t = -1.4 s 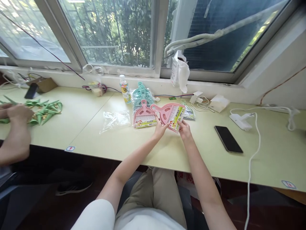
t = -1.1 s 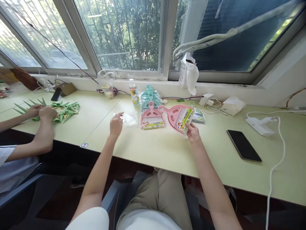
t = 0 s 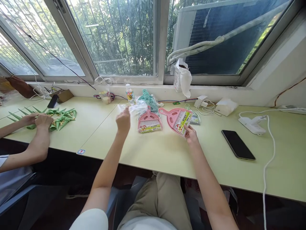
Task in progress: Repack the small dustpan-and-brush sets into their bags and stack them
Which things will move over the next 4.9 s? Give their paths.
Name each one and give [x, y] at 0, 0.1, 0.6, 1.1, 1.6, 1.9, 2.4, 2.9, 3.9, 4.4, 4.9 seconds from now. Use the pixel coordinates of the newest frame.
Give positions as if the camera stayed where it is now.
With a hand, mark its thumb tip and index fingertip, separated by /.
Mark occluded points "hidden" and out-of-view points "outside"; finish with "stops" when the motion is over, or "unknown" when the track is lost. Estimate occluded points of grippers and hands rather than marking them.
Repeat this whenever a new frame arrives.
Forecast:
clear plastic bag: [133, 109] [144, 102] [148, 119] [150, 115] [152, 116] [163, 113] [174, 108] [177, 111] [178, 113] [179, 113] [183, 113]
left hand: [128, 113]/[128, 109] [142, 112]/[143, 109] [158, 120]/[159, 117] [160, 122]/[162, 113] [161, 122]/[164, 114] [166, 124]/[170, 117] [160, 114]/[156, 109] [170, 120]/[169, 115] [176, 125]/[169, 116] [176, 125]/[169, 115] [174, 122]/[176, 120]
right hand: [184, 125]/[185, 123] [186, 124]/[187, 122] [186, 124]/[187, 122] [184, 123]/[186, 121] [187, 123]/[188, 120] [181, 124]/[182, 122] [185, 123]/[186, 121] [183, 123]/[185, 121] [182, 123]/[191, 119] [183, 122]/[186, 118] [187, 122]/[190, 119]

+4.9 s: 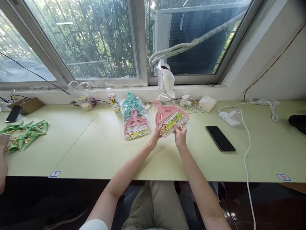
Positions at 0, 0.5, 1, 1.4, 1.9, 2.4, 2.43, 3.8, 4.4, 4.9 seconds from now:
pink dustpan-and-brush set with label: [170, 119] [165, 119] [166, 118] [167, 120] [161, 120] [166, 125] [166, 125] [168, 122] [179, 114] [175, 113]
clear plastic bag: [169, 116] [166, 117] [166, 117] [167, 119] [162, 121] [167, 126] [167, 126] [168, 123] [179, 115] [175, 113]
left hand: [161, 126]/[163, 123] [161, 126]/[163, 122] [163, 128]/[161, 122] [165, 130]/[164, 125] [153, 127]/[153, 125] [160, 133]/[160, 134] [160, 133]/[160, 134] [162, 129]/[159, 123] [169, 118]/[169, 117] [167, 115]/[165, 115]
right hand: [174, 124]/[177, 120] [171, 125]/[173, 121] [171, 126]/[173, 121] [171, 125]/[174, 121] [176, 125]/[174, 120] [182, 123]/[181, 124] [182, 123]/[181, 124] [183, 124]/[182, 120] [191, 121]/[191, 119] [187, 117]/[186, 115]

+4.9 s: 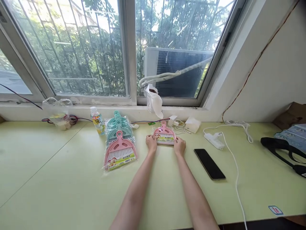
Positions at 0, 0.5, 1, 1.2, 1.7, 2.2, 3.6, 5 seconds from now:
pink dustpan-and-brush set with label: [164, 134] [173, 135] [166, 136] [166, 136] [165, 134] [165, 135] [164, 137] [164, 137]
clear plastic bag: [164, 135] [173, 136] [166, 137] [166, 137] [166, 134] [165, 135] [164, 138] [164, 138]
pink dustpan: [120, 149] [120, 149] [120, 149] [120, 149] [120, 149] [120, 149] [120, 149] [136, 144]
small pink brush with white bristles: [120, 152] [120, 152] [120, 152] [120, 152] [120, 152] [120, 152] [120, 152] [138, 146]
yellow-green paper label: [121, 162] [121, 162] [121, 162] [121, 162] [121, 162] [121, 162] [121, 162] [148, 156]
clear plastic bag: [120, 153] [120, 153] [120, 153] [120, 153] [120, 153] [120, 153] [120, 153] [137, 144]
left hand: [156, 137]/[155, 136] [157, 142]/[157, 139] [156, 140]/[155, 136] [154, 137]/[153, 135] [167, 144]/[168, 140] [166, 146]/[168, 141] [157, 152]/[159, 145] [130, 148]/[130, 146]
right hand: [176, 139]/[175, 137] [185, 141]/[184, 139] [181, 140]/[179, 137] [180, 139]/[178, 137] [177, 138]/[177, 137] [177, 136]/[178, 135] unknown

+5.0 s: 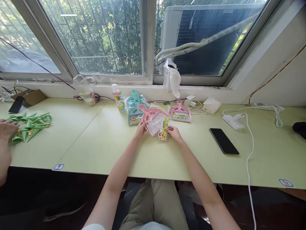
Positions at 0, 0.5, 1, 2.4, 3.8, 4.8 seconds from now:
pink dustpan: [153, 119] [150, 116] [157, 119] [161, 120] [170, 124] [166, 140]
small pink brush with white bristles: [154, 121] [151, 118] [158, 121] [163, 122] [172, 128] [195, 143]
yellow-green paper label: [164, 129] [199, 133] [206, 134] stops
clear plastic bag: [154, 118] [152, 115] [158, 116] [107, 135] stops
left hand: [148, 121]/[148, 120] [145, 120]/[144, 117] [153, 122]/[151, 116] [141, 117]/[142, 115] [165, 124]/[167, 118] [157, 128]/[157, 130]
right hand: [164, 128]/[166, 129] [201, 124]/[206, 125] [166, 126]/[168, 126] [171, 126]/[171, 122] [172, 124]/[174, 124] [191, 137]/[197, 137]

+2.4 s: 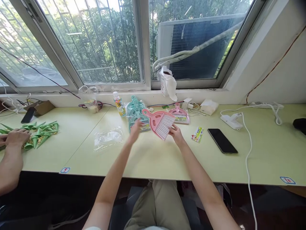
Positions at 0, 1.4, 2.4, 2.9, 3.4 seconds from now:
pink dustpan: [160, 123] [166, 127] [165, 142] [165, 143] [183, 148]
small pink brush with white bristles: [162, 125] [168, 130] [193, 144] [192, 145] [189, 144]
left hand: [139, 121]/[141, 119] [162, 126]/[164, 121] [155, 131]/[156, 133] [156, 133]/[154, 137] [172, 145]/[167, 148]
right hand: [168, 127]/[168, 125] [168, 126]/[171, 125] [189, 138]/[196, 138] [190, 139]/[194, 140] [185, 139]/[185, 139]

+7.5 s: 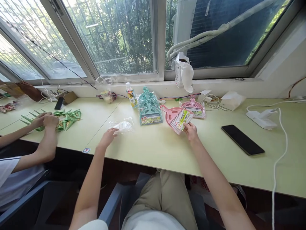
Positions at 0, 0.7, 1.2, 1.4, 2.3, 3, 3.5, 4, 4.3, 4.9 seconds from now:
pink dustpan: [176, 118] [187, 112] [177, 119] [180, 117] [183, 114] [178, 117] [178, 115] stops
small pink brush with white bristles: [178, 119] [189, 114] [179, 119] [182, 118] [185, 116] [180, 119] [179, 117] stops
yellow-green paper label: [183, 120] [194, 116] [186, 120] [188, 119] [191, 118] [185, 119] [186, 117] [183, 119] [184, 119] [184, 121]
clear plastic bag: [120, 127] [148, 105] [149, 111] [151, 111] [155, 109] [161, 111] [170, 106] [174, 109] [176, 109] [177, 110]
left hand: [118, 133]/[121, 130] [149, 117]/[154, 112] [155, 119]/[157, 117] [155, 119]/[159, 115] [158, 121]/[164, 117] [163, 120]/[165, 119] [166, 121]/[160, 115] [170, 119]/[169, 113] [172, 119]/[171, 114] [177, 125]/[170, 114]
right hand: [183, 123]/[183, 120] [193, 120]/[194, 117] [187, 122]/[187, 119] [188, 121]/[188, 119] [189, 121]/[190, 118] [185, 121]/[186, 119] [185, 121]/[185, 118] [182, 121]/[183, 119] [183, 121]/[184, 119] [187, 120]/[188, 118]

